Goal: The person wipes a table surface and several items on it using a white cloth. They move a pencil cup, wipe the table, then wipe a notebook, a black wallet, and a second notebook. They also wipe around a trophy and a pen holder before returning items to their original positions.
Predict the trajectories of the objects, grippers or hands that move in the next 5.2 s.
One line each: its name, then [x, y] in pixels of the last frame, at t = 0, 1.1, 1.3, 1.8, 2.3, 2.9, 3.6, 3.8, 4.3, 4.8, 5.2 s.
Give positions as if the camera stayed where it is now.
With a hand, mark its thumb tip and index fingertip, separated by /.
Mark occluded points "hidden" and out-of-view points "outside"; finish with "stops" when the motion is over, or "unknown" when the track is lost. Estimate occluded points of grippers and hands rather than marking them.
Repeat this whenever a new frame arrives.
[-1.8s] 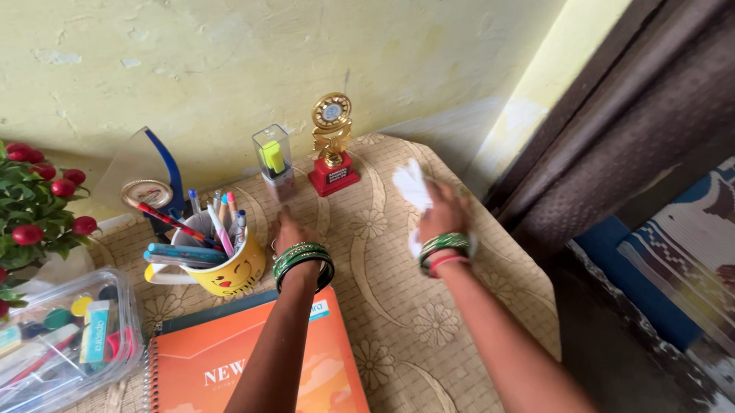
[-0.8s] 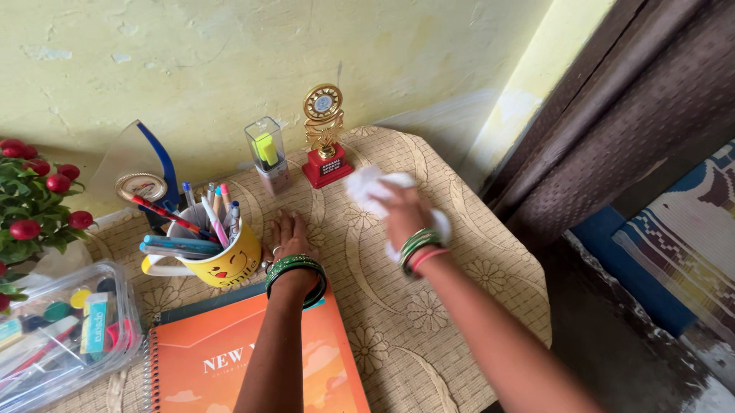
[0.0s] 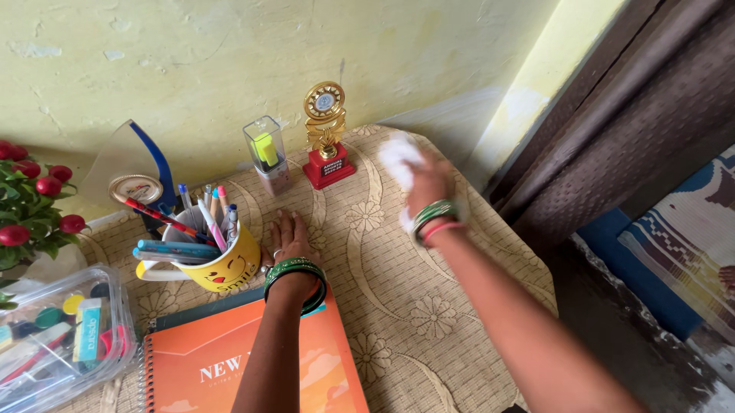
white cloth: [407, 170] [406, 158] [381, 183] [342, 222] [351, 230] [356, 273] [383, 299] [430, 262] [421, 252] [374, 240] [314, 240]
left hand: [315, 254]/[295, 212] [317, 255]/[297, 214] [320, 256]/[297, 213] [320, 256]/[298, 215] [320, 259]/[297, 219] [321, 277]/[316, 259] [356, 366]/[308, 285] [354, 366]/[307, 286] [329, 361]/[283, 284] [319, 311]/[276, 282] [218, 282]/[175, 276]
right hand: [418, 187]/[405, 163] [414, 162]/[417, 162] [390, 211]/[371, 186] [362, 266]/[326, 240] [370, 250]/[351, 238] [376, 311]/[350, 285] [398, 330]/[371, 302] [438, 286]/[425, 246] [436, 273]/[431, 242] [400, 261]/[370, 238] [341, 262]/[300, 251]

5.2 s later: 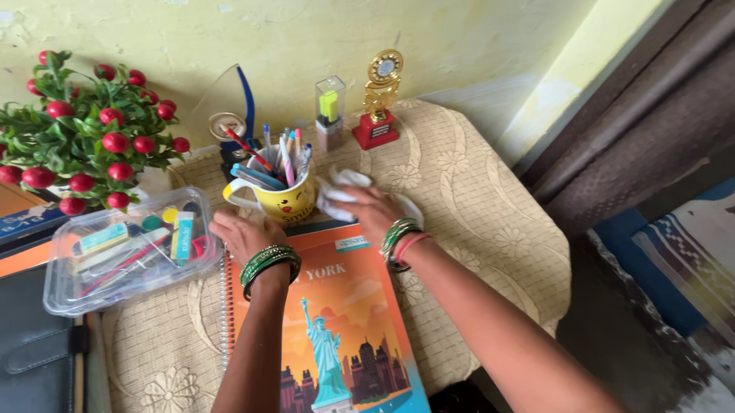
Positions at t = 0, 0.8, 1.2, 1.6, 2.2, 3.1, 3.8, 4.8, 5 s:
white cloth: [350, 193] [328, 194] [389, 170] [373, 176] [399, 179] [433, 188] [411, 273] [435, 278] [467, 225]
yellow smiley mug of pens: [285, 192] [251, 170] [264, 183] [271, 185] stops
orange New York spiral notebook: [324, 327] [324, 327] [324, 327] [324, 327] [324, 327] [324, 327] [324, 327] [385, 315] [418, 258]
left hand: [266, 217]/[232, 206] [200, 170]/[195, 156] [222, 189]/[212, 180] [214, 211]/[202, 180] [363, 221]/[351, 204] [360, 231]/[347, 206] [344, 253]/[328, 219] [316, 296]/[287, 260] [348, 238]/[332, 199]
right hand: [372, 215]/[337, 201] [311, 213]/[278, 208] [405, 185]/[376, 167] [397, 200]/[362, 178] [408, 192]/[399, 171] [445, 190]/[439, 179] [408, 237]/[408, 239] [413, 247]/[428, 232] [452, 199]/[467, 192]

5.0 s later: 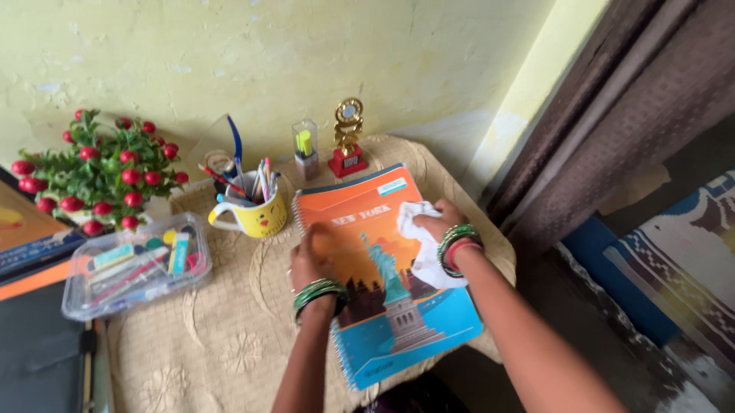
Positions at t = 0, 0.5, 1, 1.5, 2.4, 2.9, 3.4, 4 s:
white cloth: [427, 243] [453, 222] [484, 251] stops
orange New York spiral notebook: [385, 273] [393, 260] stops
left hand: [327, 260]/[311, 226] [330, 260]/[325, 233] [277, 311]/[250, 275] [240, 370]/[197, 330] [233, 392]/[186, 346] [230, 392]/[181, 346] [226, 390]/[177, 342] [221, 396]/[168, 348]
right hand: [418, 224]/[432, 217] [447, 215]/[450, 196] [335, 285]/[340, 245] [258, 366]/[268, 300] [235, 385]/[247, 312] [236, 386]/[251, 312] [241, 379]/[254, 307] [232, 386]/[247, 311]

